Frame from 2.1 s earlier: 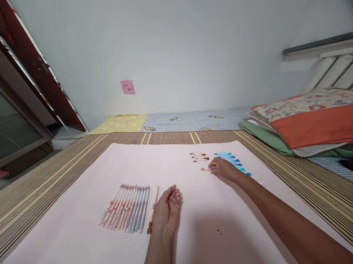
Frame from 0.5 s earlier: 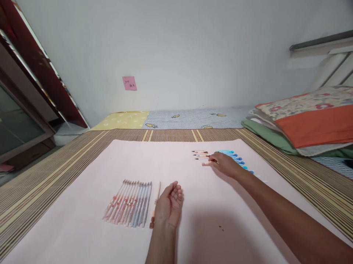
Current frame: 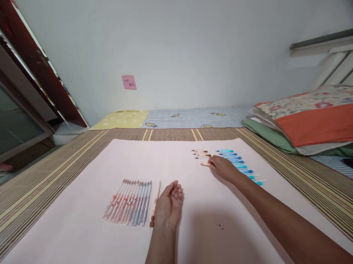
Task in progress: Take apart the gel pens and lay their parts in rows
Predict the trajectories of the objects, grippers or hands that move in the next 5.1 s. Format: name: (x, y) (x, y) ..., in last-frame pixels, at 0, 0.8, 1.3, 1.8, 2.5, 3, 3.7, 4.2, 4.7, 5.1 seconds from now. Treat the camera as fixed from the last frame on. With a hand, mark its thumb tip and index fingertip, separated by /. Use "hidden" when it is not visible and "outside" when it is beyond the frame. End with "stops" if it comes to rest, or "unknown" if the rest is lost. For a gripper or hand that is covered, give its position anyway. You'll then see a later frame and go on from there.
pale pink pen lower barrel: hidden (180, 184) (186, 187) (188, 184) (190, 182) hidden hidden hidden hidden hidden
peach pen barrel with brown top: (153, 216) (153, 216) (153, 216) (153, 216) (153, 216) (153, 216) (153, 216) (153, 216) (171, 204) (182, 197)
pale pink pen lower barrel: (159, 190) (159, 190) (159, 190) (159, 190) (159, 190) (159, 190) (159, 190) (159, 190) (165, 190) (169, 191)
left hand: (174, 184)/(176, 183) (185, 179)/(185, 181) (192, 183)/(191, 184) (194, 185)/(194, 191) (193, 187)/(192, 184) (186, 180)/(187, 182) (184, 179)/(185, 182) (223, 216)/(222, 230) (154, 177)/(160, 179) (155, 175)/(158, 177)
right hand: (208, 163)/(211, 168) (193, 170)/(190, 173) (197, 165)/(193, 166) (185, 178)/(186, 177) (189, 180)/(190, 183) (205, 159)/(206, 162) (205, 158)/(204, 161) (194, 176)/(193, 179) unknown

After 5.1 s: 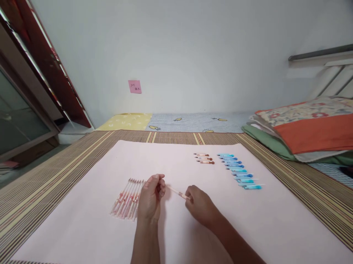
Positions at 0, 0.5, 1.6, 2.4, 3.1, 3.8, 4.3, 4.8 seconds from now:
peach pen barrel with brown top: (185, 197) (202, 181) (212, 176) (209, 177) (208, 180) (208, 182) (211, 180) (207, 178)
pale pink pen lower barrel: (173, 190) (185, 183) (184, 181) (181, 181) (167, 182) (168, 184) (165, 186) (163, 186)
left hand: (161, 174)/(163, 176) (183, 181)/(180, 180) (188, 178)/(186, 186) (187, 177)/(184, 184) (186, 178)/(183, 176) (179, 174)/(189, 179) (170, 177)/(181, 179) (168, 178)/(178, 178)
right hand: (191, 199)/(187, 198) (204, 176)/(204, 182) (198, 175)/(194, 179) (195, 177)/(191, 178) (194, 178)/(190, 179) (195, 178)/(193, 183) (197, 176)/(197, 178) (203, 174)/(200, 178)

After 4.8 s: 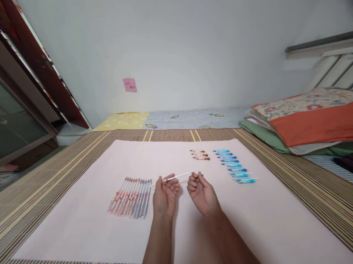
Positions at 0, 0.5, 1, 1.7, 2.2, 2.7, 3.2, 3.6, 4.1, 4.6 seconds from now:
peach pen barrel with brown top: (196, 175) (203, 179) (210, 183) stops
pale pink pen lower barrel: (158, 184) (158, 184) (159, 184) (164, 183) (171, 185) (180, 186) (174, 181) (181, 178) (177, 185) (185, 185)
white gel pen refill: (178, 177) (178, 177) (179, 177) (187, 167) (178, 179) (180, 179) (190, 167) (193, 173) (192, 170) (191, 164)
left hand: (163, 176)/(173, 175) (165, 175)/(173, 176) (165, 176)/(174, 175) (171, 175)/(181, 177) (187, 180)/(189, 186) (186, 180)/(187, 182) (176, 173)/(183, 173) (191, 178)/(185, 169) (179, 172)/(183, 182) (182, 174)/(185, 183)
right hand: (197, 170)/(194, 175) (199, 173)/(199, 176) (192, 175)/(191, 178) (195, 169)/(194, 170) (184, 180)/(180, 180) (186, 181)/(180, 181) (191, 173)/(190, 171) (189, 174)/(186, 176) (189, 173)/(191, 172) (190, 169)/(187, 172)

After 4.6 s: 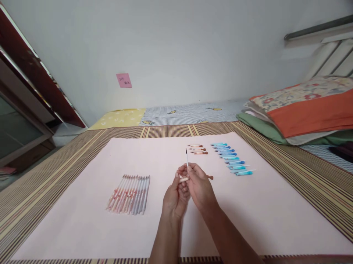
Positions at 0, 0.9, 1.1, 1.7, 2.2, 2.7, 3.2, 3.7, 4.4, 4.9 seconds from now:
pale pink pen lower barrel: (183, 180) (174, 175) (173, 178) (173, 173) (174, 175) (178, 176) (183, 177) hidden hidden hidden
white gel pen refill: (188, 159) (172, 177) (174, 174) (175, 175) (181, 173) (183, 177) (186, 178) (195, 158) stops
left hand: (179, 169)/(183, 178) (179, 170)/(181, 174) (181, 173)/(181, 173) (176, 170)/(176, 171) (179, 172)/(179, 173) (186, 174)/(183, 177) (185, 175)/(184, 178) (179, 177)/(181, 176) stops
right hand: (187, 164)/(185, 167) (183, 174)/(178, 177) (188, 172)/(182, 173) (186, 173)/(182, 174) (189, 172)/(185, 169) (189, 176)/(185, 177) (191, 176)/(186, 178) (201, 157)/(196, 156) (200, 153)/(199, 157) (203, 159)/(202, 161)

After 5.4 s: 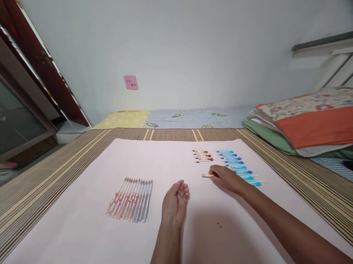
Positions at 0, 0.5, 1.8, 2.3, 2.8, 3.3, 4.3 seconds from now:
peach pen barrel with brown top: (208, 176) (212, 170) hidden hidden hidden (202, 171) (208, 163)
left hand: (180, 183)/(182, 181) (180, 183)/(182, 181) (191, 180)/(191, 178) (195, 184)/(195, 188) (194, 183)/(195, 180) (194, 183)/(188, 178) (191, 181)/(190, 181)
right hand: (213, 175)/(213, 179) (216, 169)/(215, 172) (194, 172)/(194, 172) (194, 175)/(190, 181) (195, 176)/(191, 179) (201, 173)/(203, 176) (213, 164)/(212, 164)

